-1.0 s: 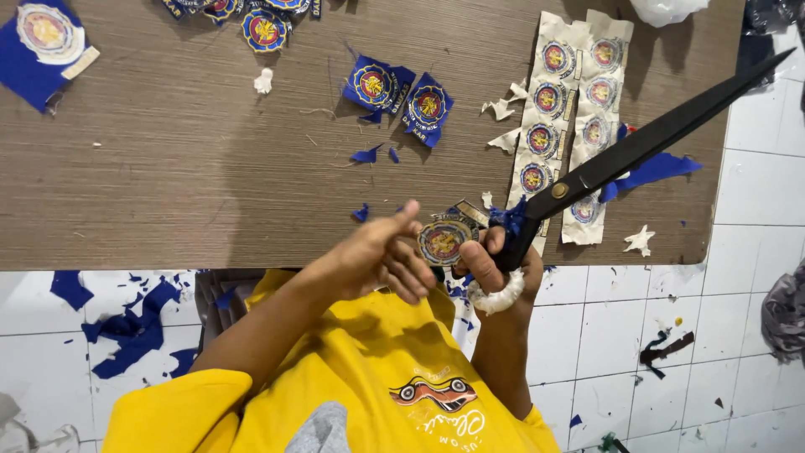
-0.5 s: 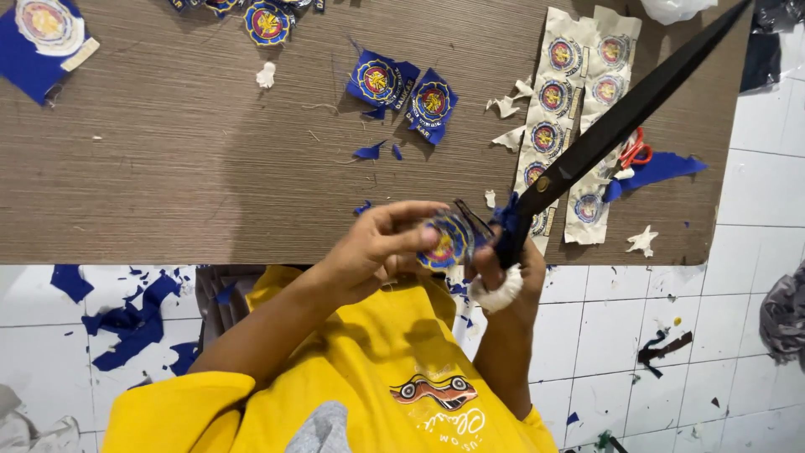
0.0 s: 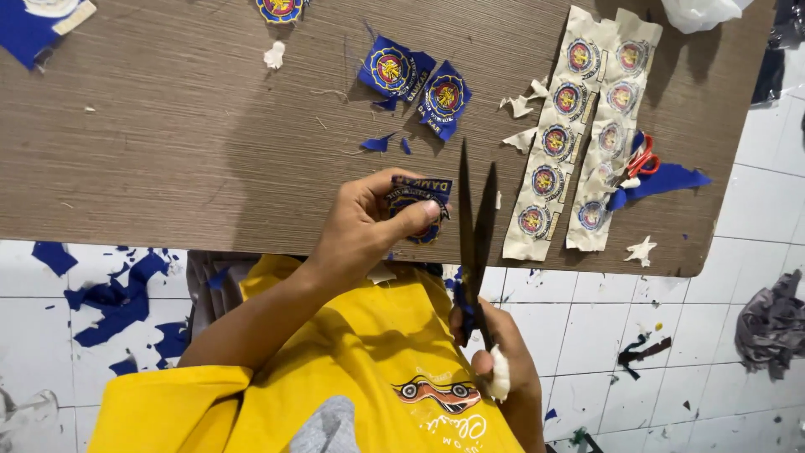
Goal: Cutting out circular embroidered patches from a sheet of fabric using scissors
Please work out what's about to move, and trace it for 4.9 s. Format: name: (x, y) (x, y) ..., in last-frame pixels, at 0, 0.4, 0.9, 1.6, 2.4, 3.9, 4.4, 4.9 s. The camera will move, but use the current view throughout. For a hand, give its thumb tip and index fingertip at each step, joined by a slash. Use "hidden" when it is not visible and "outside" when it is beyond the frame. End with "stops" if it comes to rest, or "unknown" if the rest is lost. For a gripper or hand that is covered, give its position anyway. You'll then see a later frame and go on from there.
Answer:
large black scissors: (475, 262) (465, 276) (466, 270) (475, 267) (466, 265) (473, 267) stops
left hand: (435, 209)/(435, 193) (435, 206)/(433, 181) (438, 206)/(409, 190) (431, 193)/(434, 170) (439, 211)/(415, 149) (432, 193)/(431, 177) (435, 206)/(416, 169) (439, 205)/(413, 169)
right hand: (489, 362)/(454, 330) (492, 367)/(462, 345) (486, 368)/(460, 348) (495, 368)/(466, 348) (490, 374)/(467, 349) (496, 368)/(460, 328) (504, 373)/(476, 339) (508, 375)/(481, 350)

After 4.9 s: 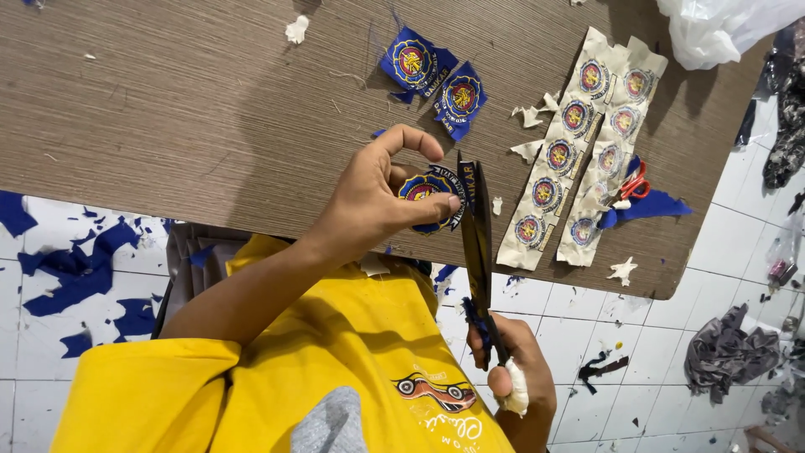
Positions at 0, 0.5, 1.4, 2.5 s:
large black scissors: (479, 269) (477, 266) (469, 260) (593, 214)
round blue embroidered patch: (431, 200) (432, 200) (433, 204) (449, 225)
left hand: (458, 202)/(436, 163) (457, 206)/(437, 160) (460, 200)/(429, 159) (469, 219)/(440, 189)
right hand: (509, 378)/(475, 352) (511, 369)/(475, 349) (487, 360)/(456, 332) (488, 286)/(491, 279)

